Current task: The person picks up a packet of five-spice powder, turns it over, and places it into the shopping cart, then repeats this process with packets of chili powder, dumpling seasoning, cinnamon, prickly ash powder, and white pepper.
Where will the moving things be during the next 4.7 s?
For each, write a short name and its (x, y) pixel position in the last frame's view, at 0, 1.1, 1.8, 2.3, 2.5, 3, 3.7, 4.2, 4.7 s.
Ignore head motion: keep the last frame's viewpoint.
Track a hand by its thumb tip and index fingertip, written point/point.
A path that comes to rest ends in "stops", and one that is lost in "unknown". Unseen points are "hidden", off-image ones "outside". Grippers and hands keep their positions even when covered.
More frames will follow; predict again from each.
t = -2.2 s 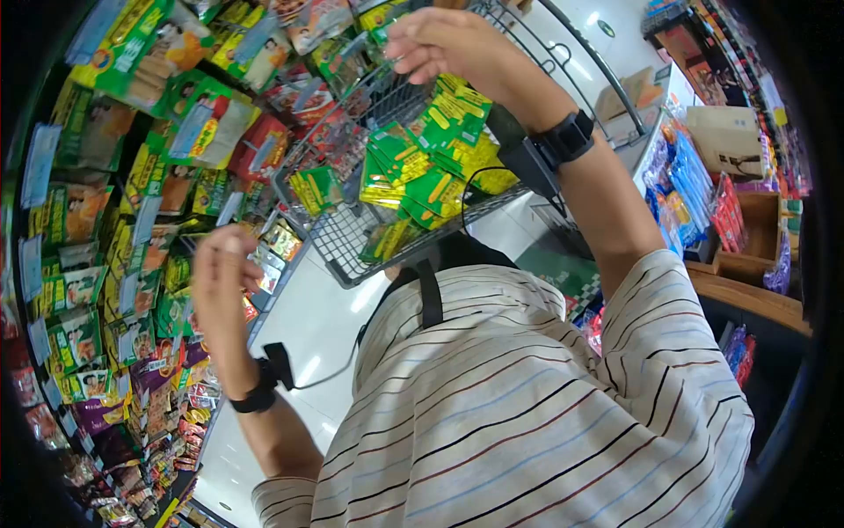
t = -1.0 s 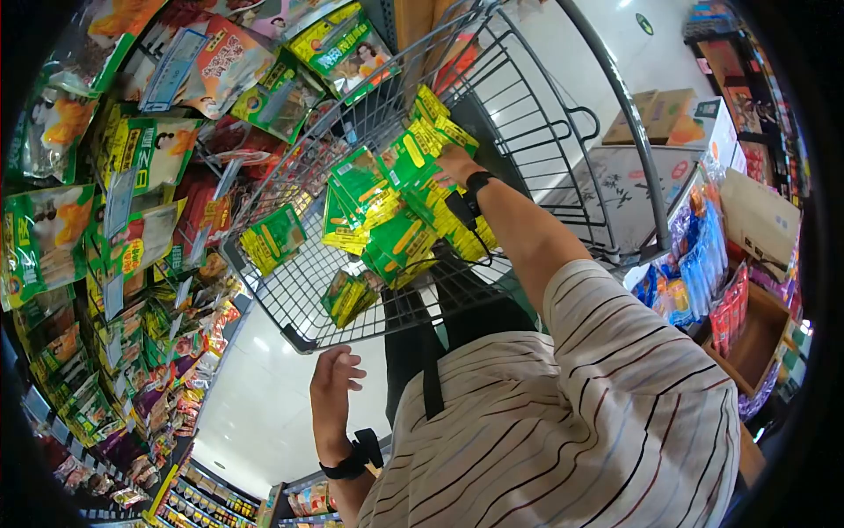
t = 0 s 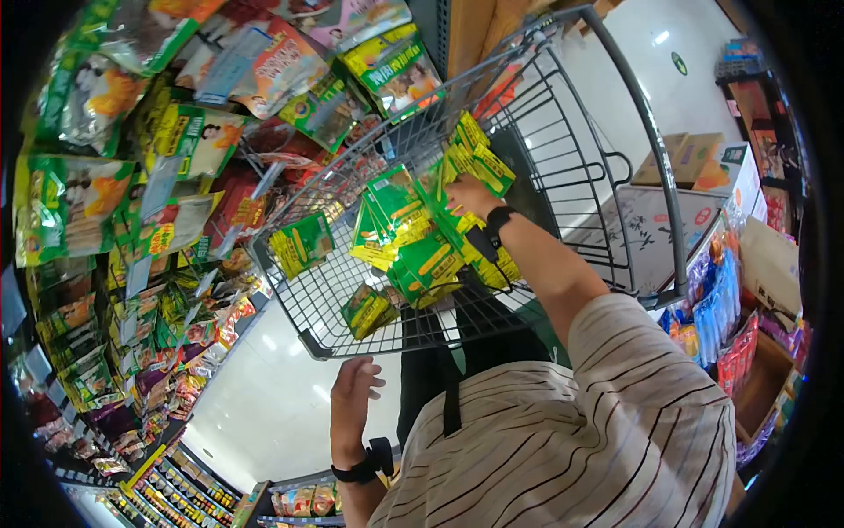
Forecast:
green and yellow five-spice powder packet: (440, 185) (196, 395) (172, 414) (129, 394) (90, 438) hidden hidden hidden hidden
left hand: (369, 367)/(371, 361) (199, 442)/(197, 407) (185, 444)/(173, 410) (152, 441)/(136, 410) (143, 485)/(114, 453) unknown
right hand: (443, 189)/(448, 192) (224, 470)/(221, 436) (195, 467)/(198, 452) (197, 476)/(182, 437) outside/(142, 475) unknown

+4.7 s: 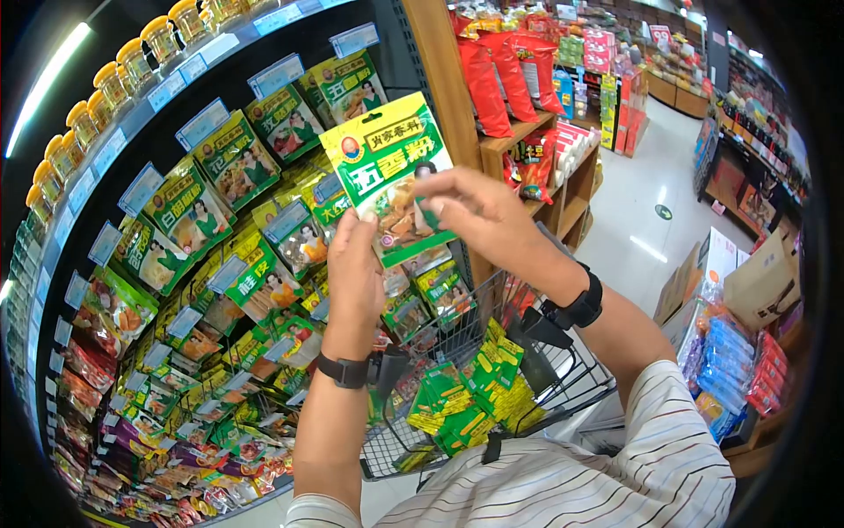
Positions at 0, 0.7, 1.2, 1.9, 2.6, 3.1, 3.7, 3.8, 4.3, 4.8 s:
green and yellow five-spice powder packet: (393, 178) (357, 165) (330, 119) (343, 123) (331, 116) (357, 94) (364, 86) (365, 88) (354, 97) hidden
left hand: (370, 214)/(378, 195) (337, 184)/(344, 181) (314, 127)/(323, 132) (325, 133)/(335, 134) (315, 123)/(324, 121) (345, 107)/(352, 102) (353, 95)/(357, 93) (354, 97)/(357, 96) (347, 108)/(337, 111) (415, 353)/(418, 351)
right hand: (437, 208)/(421, 189) (404, 151)/(403, 162) (391, 103)/(382, 93) (682, 82)/(662, 87) (358, 28)/(356, 35) (366, 6)/(360, 14) (365, 13)/(360, 22) (367, 13)/(361, 24) (415, 69)/(396, 80) (516, 286)/(504, 290)

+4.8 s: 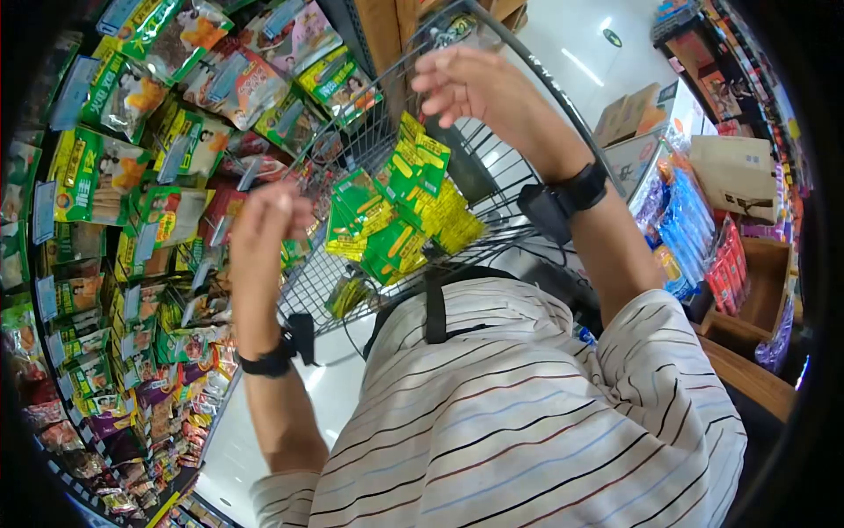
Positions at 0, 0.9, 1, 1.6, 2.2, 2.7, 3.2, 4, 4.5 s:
green and yellow five-spice powder packet: (401, 173) (401, 173) (401, 173) (397, 170) (393, 169) (356, 185) (295, 184) (269, 192) (229, 88)
left hand: (285, 196)/(294, 188) (293, 331)/(307, 333) (298, 328)/(312, 331) (305, 313)/(317, 318) (309, 307)/(322, 313) (333, 242)/(308, 222) (295, 234)/(303, 217) (254, 267)/(251, 234) (194, 170)/(211, 139)
right hand: (447, 62)/(424, 70) (408, 178)/(409, 181) (410, 176)/(411, 178) (408, 169)/(412, 169) (398, 169)/(398, 169) (365, 175)/(356, 175) (350, 168)/(337, 157) (299, 199)/(278, 191) (201, 126)/(204, 121)

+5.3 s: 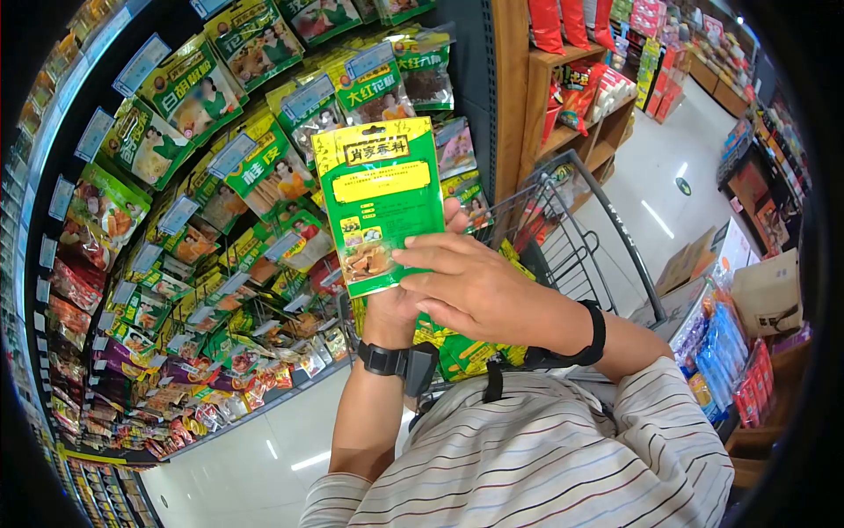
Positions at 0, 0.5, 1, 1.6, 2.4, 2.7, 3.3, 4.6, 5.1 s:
green and yellow five-spice powder packet: (382, 205) (396, 197) (414, 164) (416, 22) outside outside outside outside hidden
left hand: (389, 223)/(430, 197) (402, 215)/(448, 194) (408, 186)/(420, 172) (383, 44)/(397, 41) outside/(389, 0) outside outside (431, 233)/(438, 233) (368, 365)/(375, 363)
right hand: (427, 309)/(411, 285) (443, 307)/(428, 287) (449, 234)/(438, 205) (463, 28)/(448, 36) outside outside outside (492, 165)/(476, 174) (484, 284)/(476, 289)

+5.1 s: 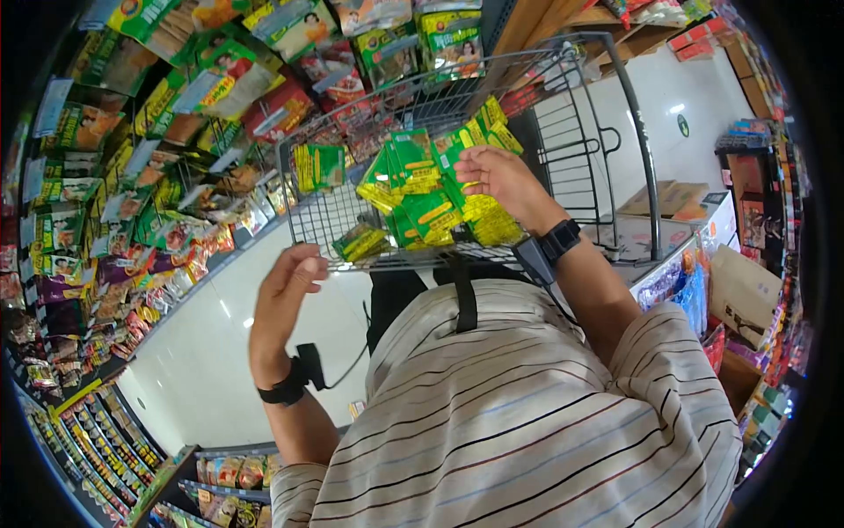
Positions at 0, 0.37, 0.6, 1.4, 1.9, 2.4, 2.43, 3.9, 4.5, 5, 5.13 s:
green and yellow cinnamon packet: (429, 218) (429, 218) (429, 218) (429, 218) (434, 219) (430, 211) (430, 210) (391, 182) (394, 159) (392, 160) (397, 174)
left hand: (309, 261)/(319, 252) (271, 232)/(280, 230) (320, 229)/(330, 232) (344, 224)/(349, 227) (344, 222)/(350, 225) (344, 219)/(351, 224) (344, 219)/(351, 224) (364, 186)/(373, 175) (372, 195)/(375, 174) stops
right hand: (477, 152)/(464, 156) (454, 166)/(445, 172) (425, 165)/(420, 170) (428, 207)/(435, 210) (449, 224)/(452, 223) (444, 223)/(444, 220) (443, 222)/(442, 221) (431, 181)/(423, 182) (439, 167)/(430, 162) (435, 164)/(426, 158) (433, 168)/(426, 166)

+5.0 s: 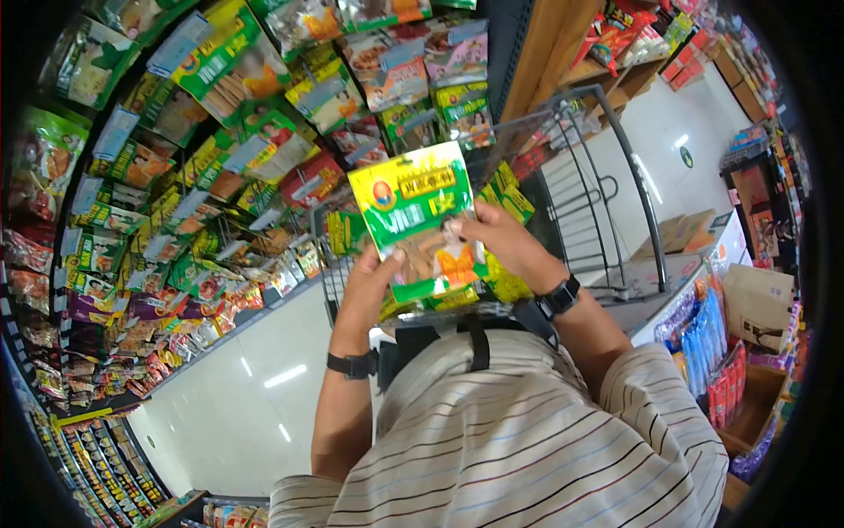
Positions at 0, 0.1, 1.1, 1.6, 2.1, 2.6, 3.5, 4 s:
green and yellow cinnamon packet: (418, 223) (422, 235) (384, 201) (335, 166) (303, 157) (273, 163) (215, 199) (192, 215)
left hand: (401, 252)/(403, 238) (406, 256)/(406, 240) (377, 226)/(379, 211) (323, 189)/(335, 180) (281, 185)/(292, 169) (251, 190)/(264, 175) (206, 209)/(226, 189) (213, 213)/(242, 209)
right hand: (454, 224)/(446, 220) (453, 228)/(446, 227) (423, 199)/(414, 197) (370, 165)/(362, 152) (331, 159)/(332, 149) (305, 151)/(304, 157) (211, 265)/(208, 230) (218, 311)/(198, 288)

